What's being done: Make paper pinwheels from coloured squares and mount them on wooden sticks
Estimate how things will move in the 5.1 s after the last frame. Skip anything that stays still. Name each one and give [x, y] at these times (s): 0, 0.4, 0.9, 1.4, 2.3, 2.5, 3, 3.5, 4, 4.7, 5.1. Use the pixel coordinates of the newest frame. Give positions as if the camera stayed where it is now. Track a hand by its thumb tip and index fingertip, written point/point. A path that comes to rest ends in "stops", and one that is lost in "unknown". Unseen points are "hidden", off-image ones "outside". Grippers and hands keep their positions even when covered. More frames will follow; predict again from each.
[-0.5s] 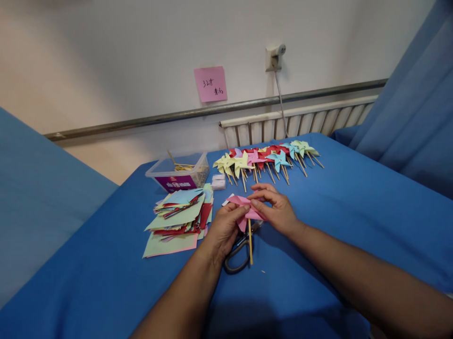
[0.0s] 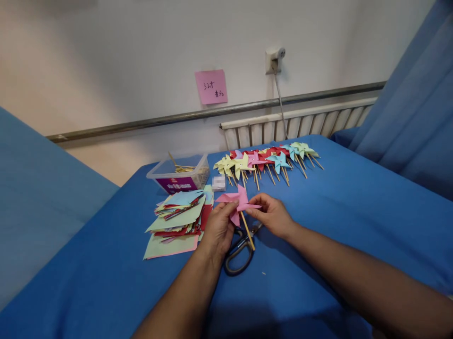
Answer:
pink paper pinwheel on a wooden stick: [239, 204] [235, 201] [234, 197] [236, 194] [234, 199] [227, 196] [260, 160] [291, 156] [291, 157] [293, 162] [293, 162]
left hand: [241, 201]/[236, 204] [237, 199]/[234, 202] [227, 196]/[225, 198] [229, 198]/[227, 200] [235, 197]/[233, 203] [229, 194]/[227, 199] [228, 194]/[229, 191] [242, 201]/[240, 199] [246, 205]/[245, 203] [222, 195]/[219, 194] [229, 200]/[227, 200]
right hand: [245, 211]/[249, 206] [245, 209]/[248, 206] [242, 218]/[247, 219] [243, 215]/[247, 218] [239, 221]/[245, 222] [237, 224]/[243, 224] [265, 183]/[266, 188] [299, 172]/[298, 176] [297, 174]/[296, 177] [298, 172]/[297, 174] [243, 199]/[242, 199]

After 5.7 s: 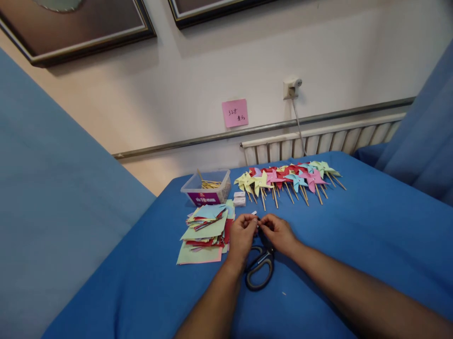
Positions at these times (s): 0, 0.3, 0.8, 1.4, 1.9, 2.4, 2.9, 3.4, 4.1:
light blue paper square with diagonal cuts: [210, 212] [210, 212] [215, 210] [215, 211] [211, 210] [208, 200] [264, 204] [267, 207] [267, 206]
left hand: [257, 220]/[256, 219] [226, 212]/[222, 208] [218, 216]/[214, 216] [219, 218]/[214, 218] [208, 220]/[209, 219] [204, 206]/[197, 207] [252, 212]/[252, 212] [245, 205]/[245, 203] [245, 203]/[251, 204]
right hand: [261, 225]/[259, 228] [262, 226]/[260, 227] [262, 230]/[259, 230] [261, 229]/[259, 229] [261, 229]/[259, 230] [261, 221]/[262, 225] [279, 199]/[259, 206] [270, 207]/[268, 204] [270, 207]/[265, 208]

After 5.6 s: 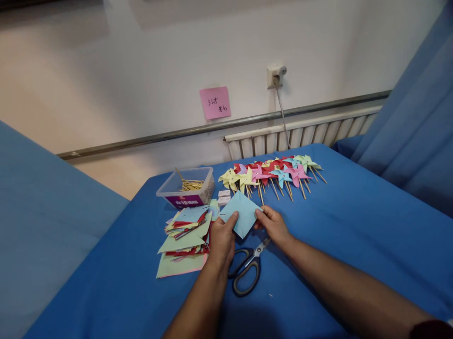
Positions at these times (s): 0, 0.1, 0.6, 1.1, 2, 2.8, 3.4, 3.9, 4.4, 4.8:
light blue paper square with diagonal cuts: [240, 214] [238, 213] [239, 213] [244, 215] [245, 214] [245, 213] [245, 213] [252, 225] [252, 215] [252, 215]
left hand: [239, 212]/[237, 208] [237, 211]/[234, 206] [238, 211]/[237, 206] [246, 215]/[244, 212] [250, 219]/[246, 213] [250, 219]/[246, 216] [249, 218]/[246, 215] [252, 229]/[250, 217] [251, 221]/[245, 213] [254, 221]/[252, 222]
right hand: [256, 211]/[254, 217] [259, 211]/[258, 205] [248, 227]/[246, 225] [252, 219]/[254, 224] [254, 219]/[255, 224] [253, 219]/[255, 224] [252, 219]/[254, 225] [258, 214]/[258, 203] [254, 219]/[257, 211] [254, 217]/[258, 211]

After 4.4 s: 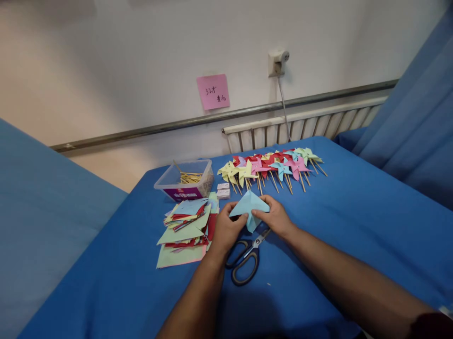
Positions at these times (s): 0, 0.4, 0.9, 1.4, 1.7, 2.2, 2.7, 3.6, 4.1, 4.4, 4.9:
light blue paper square with diagonal cuts: [250, 208] [250, 208] [248, 210] [238, 207] [242, 207] [243, 208] [244, 208] [244, 209] [254, 223] [256, 229] [252, 209]
left hand: [249, 214]/[243, 206] [252, 214]/[250, 215] [249, 214]/[247, 217] [238, 207]/[238, 203] [244, 210]/[243, 212] [249, 212]/[246, 208] [249, 213]/[246, 210] [250, 214]/[246, 214] [253, 228]/[253, 228] [252, 234]/[253, 235] [251, 213]/[247, 214]
right hand: [252, 212]/[256, 203] [252, 210]/[256, 203] [252, 212]/[255, 200] [250, 223]/[243, 216] [248, 220]/[248, 220] [254, 212]/[256, 216] [254, 213]/[257, 217] [254, 215]/[256, 218] [257, 207]/[257, 195] [252, 232]/[250, 218] [254, 209]/[257, 203]

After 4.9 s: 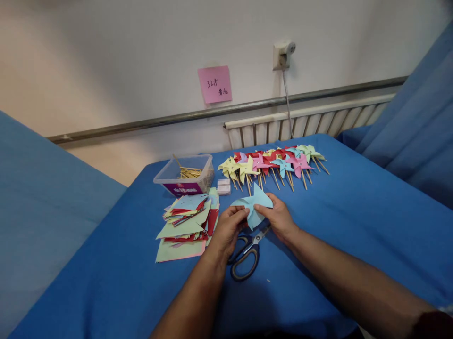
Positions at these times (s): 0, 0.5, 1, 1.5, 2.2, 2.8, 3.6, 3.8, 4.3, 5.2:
light blue paper square with diagonal cuts: [253, 205] [253, 208] [240, 204] [245, 205] [254, 212] stops
left hand: [251, 210]/[247, 210] [254, 212]/[251, 214] [239, 204]/[239, 201] [247, 209]/[246, 207] [255, 214]/[253, 213] [257, 213]/[256, 215] [252, 207]/[251, 215] [251, 207]/[250, 214] [247, 203]/[250, 209] [253, 208]/[250, 211]
right hand: [254, 206]/[258, 199] [252, 209]/[255, 202] [254, 219]/[244, 211] [250, 214]/[253, 217] [258, 200]/[255, 204] [254, 206]/[254, 206] [255, 205]/[255, 207] [253, 207]/[253, 207] [254, 206]/[253, 203] [255, 207]/[253, 203]

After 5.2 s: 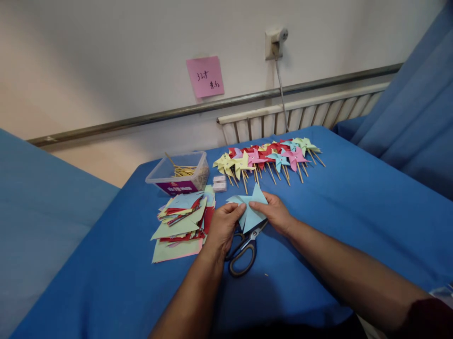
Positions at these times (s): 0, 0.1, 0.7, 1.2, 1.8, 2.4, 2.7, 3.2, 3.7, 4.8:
light blue paper square with diagonal cuts: [250, 206] [249, 206] [251, 213] [247, 207] [248, 209] [238, 199] [238, 200] [240, 201] [241, 202] [253, 218]
left hand: [248, 205]/[245, 208] [244, 202]/[246, 208] [250, 210]/[243, 209] [244, 206]/[238, 204] [248, 210]/[241, 211] [240, 205]/[233, 207] [243, 206]/[236, 208] [245, 207]/[236, 210] [245, 207]/[239, 210] [253, 220]/[247, 219]
right hand: [250, 204]/[248, 200] [251, 202]/[248, 198] [248, 213]/[247, 209] [246, 210]/[250, 201] [248, 209]/[250, 198] [242, 215]/[242, 218] [248, 209]/[249, 214] [249, 210]/[250, 214] [249, 210]/[251, 215] [248, 217]/[248, 203]

